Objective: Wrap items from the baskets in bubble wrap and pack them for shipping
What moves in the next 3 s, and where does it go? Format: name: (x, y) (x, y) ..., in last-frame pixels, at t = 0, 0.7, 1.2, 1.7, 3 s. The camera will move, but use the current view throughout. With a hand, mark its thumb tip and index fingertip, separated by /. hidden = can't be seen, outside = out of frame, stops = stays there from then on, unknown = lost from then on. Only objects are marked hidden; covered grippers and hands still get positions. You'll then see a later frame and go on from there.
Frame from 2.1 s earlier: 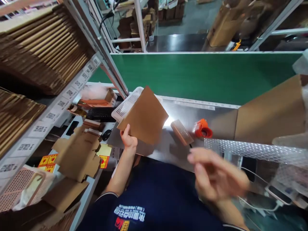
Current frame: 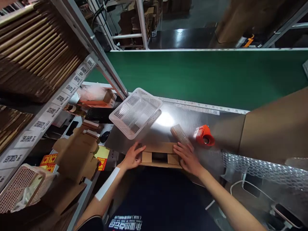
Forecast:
orange tape dispenser: (205, 136) (205, 136) (173, 146) (162, 159) hidden
small brown cardboard box: (161, 156) (159, 156) (160, 159) (150, 156) (160, 158)
left hand: (144, 159)/(146, 148) (146, 149)/(146, 144) (149, 150)/(149, 142) (148, 148)/(150, 150) (147, 146)/(149, 151)
right hand: (179, 159)/(172, 152) (195, 136)/(199, 138) (177, 149)/(177, 153) (165, 169)/(171, 169) unknown

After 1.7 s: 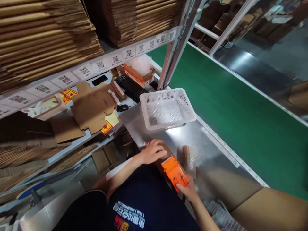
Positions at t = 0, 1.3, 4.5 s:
bubble-wrapped rectangular item: (189, 160) (189, 160) (201, 161)
orange tape dispenser: (175, 173) hidden (219, 179)
left hand: (166, 152)/(165, 154) (157, 146)/(155, 150) (148, 164)/(158, 139)

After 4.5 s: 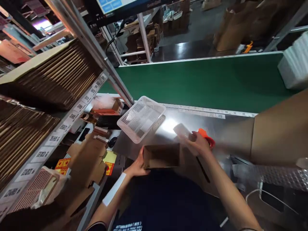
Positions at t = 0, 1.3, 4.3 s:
bubble-wrapped rectangular item: (185, 136) (165, 159) hidden
orange tape dispenser: (206, 138) (206, 138) (168, 165)
left hand: (150, 171)/(144, 144) (151, 156)/(147, 145) (151, 151)/(153, 149)
right hand: (183, 139)/(189, 134) (180, 158)/(180, 152) (169, 170)/(169, 169)

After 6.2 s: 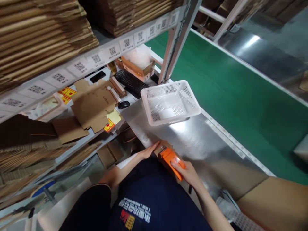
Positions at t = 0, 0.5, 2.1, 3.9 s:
orange tape dispenser: (172, 162) hidden (188, 173) (214, 178)
small brown cardboard box: (164, 152) (161, 154) (155, 142) (211, 182)
left hand: (157, 145)/(162, 144) (160, 159)/(166, 146) (163, 165)/(165, 168) (201, 163)/(200, 164)

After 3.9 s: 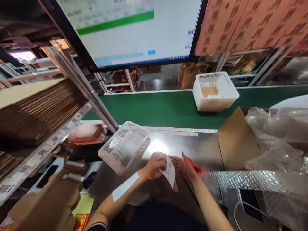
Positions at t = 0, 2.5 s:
small brown cardboard box: (173, 178) (162, 178)
left hand: (162, 170)/(162, 172) outside
right hand: (177, 157)/(166, 167) (152, 169)/(154, 158)

